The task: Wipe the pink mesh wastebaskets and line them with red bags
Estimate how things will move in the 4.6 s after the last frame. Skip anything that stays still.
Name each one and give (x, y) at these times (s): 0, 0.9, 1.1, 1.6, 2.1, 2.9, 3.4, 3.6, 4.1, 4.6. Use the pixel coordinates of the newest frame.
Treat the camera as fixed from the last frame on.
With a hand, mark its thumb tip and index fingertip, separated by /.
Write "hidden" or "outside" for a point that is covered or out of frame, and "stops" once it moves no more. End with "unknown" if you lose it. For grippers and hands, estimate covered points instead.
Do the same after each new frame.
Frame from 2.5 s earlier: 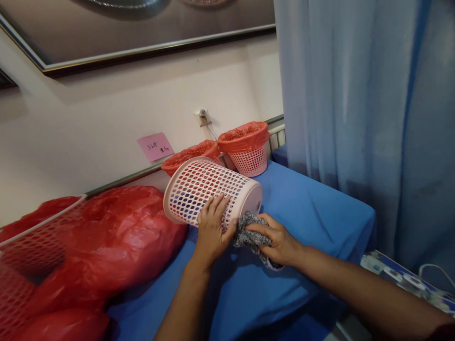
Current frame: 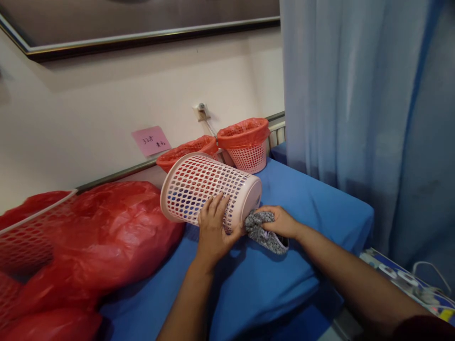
gray cleaning cloth: (264, 232) (265, 209) (272, 195) (268, 218) (272, 207) (270, 222) (269, 225) (267, 225) (279, 209) (268, 205)
right hand: (263, 229)/(252, 219) (263, 199)/(262, 191) (267, 186)/(268, 184) (268, 213)/(265, 208) (269, 199)/(269, 192) (268, 213)/(264, 207) (262, 213)/(263, 207) (261, 213)/(259, 205) (277, 197)/(278, 193) (265, 199)/(268, 187)

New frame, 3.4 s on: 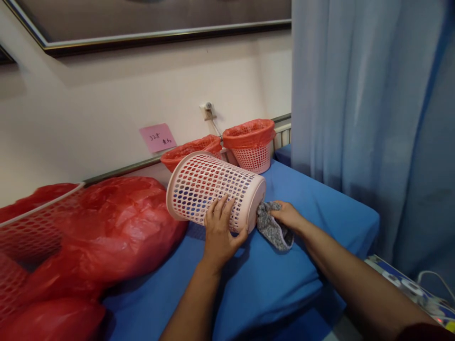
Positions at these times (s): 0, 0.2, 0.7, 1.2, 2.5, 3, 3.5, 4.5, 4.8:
pink mesh wastebasket: (215, 191) (215, 191) (215, 190) (215, 191) (215, 191) (218, 193) (244, 198) (238, 207) (230, 205)
gray cleaning cloth: (272, 225) (270, 225) (283, 210) (272, 205) (274, 217) (275, 214) (296, 200) stops
left hand: (242, 224)/(235, 200) (243, 224)/(235, 201) (243, 224)/(235, 201) (242, 224)/(236, 201) (239, 224)/(231, 201) (185, 207)/(169, 200) (235, 236)/(240, 220) (227, 227)/(223, 215) (213, 225)/(207, 219)
right hand: (266, 212)/(267, 207) (266, 213)/(264, 204) (281, 197)/(282, 194) (270, 199)/(273, 188) (277, 207)/(272, 199) (278, 203)/(274, 196) (296, 190)/(296, 185) (300, 189)/(304, 184) (299, 190)/(302, 184)

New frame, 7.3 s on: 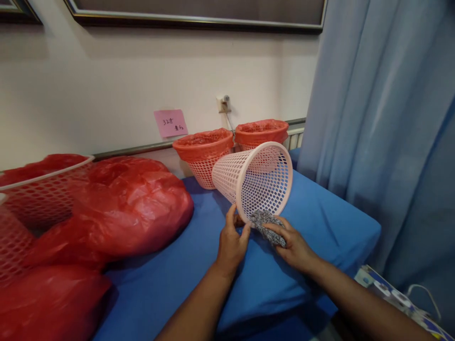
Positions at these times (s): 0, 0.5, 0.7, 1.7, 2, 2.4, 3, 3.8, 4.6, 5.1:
pink mesh wastebasket: (255, 182) (250, 184) (250, 183) (246, 183) (247, 185) (246, 184) (246, 183) (247, 185) (251, 183) (255, 181)
gray cleaning cloth: (267, 226) (269, 214) (265, 223) (273, 211) (270, 218) (273, 212) (274, 209) (270, 216) (269, 217) (273, 212)
left hand: (251, 224)/(238, 203) (246, 220)/(239, 211) (250, 223)/(246, 227) (263, 235)/(257, 237) (263, 234)/(266, 239) (264, 235)/(259, 245) (262, 233)/(257, 242) (264, 237)/(264, 244) (261, 232)/(261, 242) (263, 232)/(260, 237)
right hand: (279, 248)/(261, 227) (283, 225)/(266, 212) (272, 230)/(258, 216) (285, 222)/(271, 209) (280, 227)/(268, 218) (285, 223)/(271, 211) (286, 221)/(272, 209) (279, 227)/(267, 217) (279, 228)/(267, 218) (284, 224)/(269, 212)

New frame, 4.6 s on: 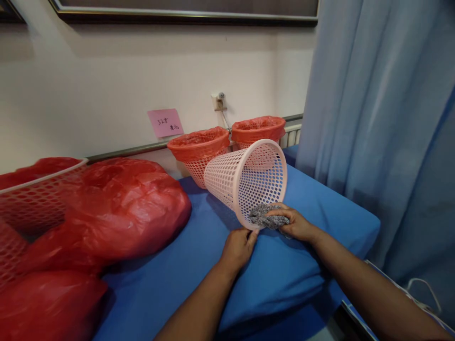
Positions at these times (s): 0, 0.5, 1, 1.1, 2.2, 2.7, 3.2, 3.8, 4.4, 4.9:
pink mesh wastebasket: (248, 182) (252, 179) (250, 181) (251, 180) (253, 180) (259, 177) (250, 182) (252, 181) (255, 181) (258, 180)
gray cleaning cloth: (267, 216) (271, 211) (275, 203) (272, 207) (274, 207) (278, 204) (283, 198) stops
left hand: (259, 231)/(259, 241) (260, 231)/(258, 236) (246, 222)/(244, 229) (253, 226)/(250, 233) (244, 219)/(244, 229) (255, 228)/(255, 221) (247, 222)/(241, 235) (250, 224)/(248, 233) (245, 219)/(243, 229) (250, 222)/(246, 233)
right hand: (277, 226)/(265, 217) (282, 222)/(267, 211) (287, 215)/(273, 203) (284, 220)/(269, 208) (284, 218)/(271, 206) (287, 218)/(273, 205) (288, 213)/(277, 200) stops

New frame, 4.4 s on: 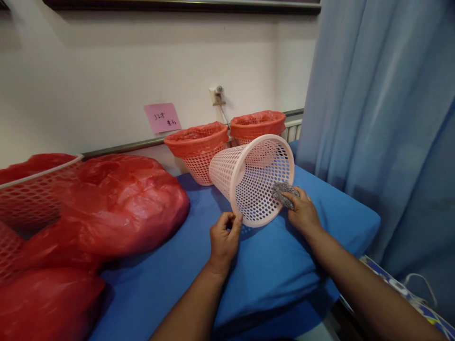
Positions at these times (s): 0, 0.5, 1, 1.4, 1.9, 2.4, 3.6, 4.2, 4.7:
gray cleaning cloth: (284, 194) (283, 195) (267, 210) (272, 206) (286, 193) (268, 209) (268, 212) (266, 214) (271, 206)
left hand: (243, 216)/(241, 226) (248, 219)/(245, 230) (256, 227)/(255, 235) (252, 221)/(251, 228) (244, 217)/(243, 226) (255, 225)/(253, 234) (256, 226)/(255, 234) (259, 228)/(258, 236) (250, 219)/(247, 227)
right hand: (289, 210)/(277, 196) (287, 210)/(277, 196) (277, 220)/(266, 208) (282, 217)/(269, 205) (289, 209)/(281, 193) (279, 220)/(267, 207) (277, 222)/(265, 210) (275, 226)/(262, 213) (283, 217)/(269, 204)

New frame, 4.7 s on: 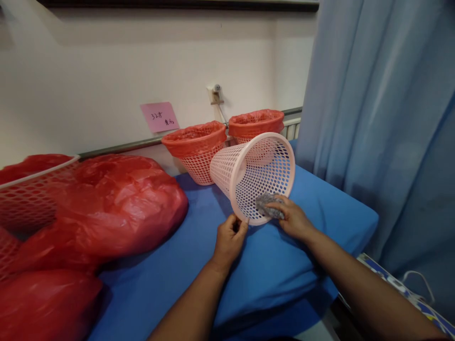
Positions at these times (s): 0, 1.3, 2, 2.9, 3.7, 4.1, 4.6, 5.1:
gray cleaning cloth: (269, 206) (290, 188) (290, 188) hidden (279, 209) (262, 177) (272, 218) (226, 181)
right hand: (281, 217)/(267, 204) (291, 204)/(285, 188) (291, 202)/(286, 187) unknown

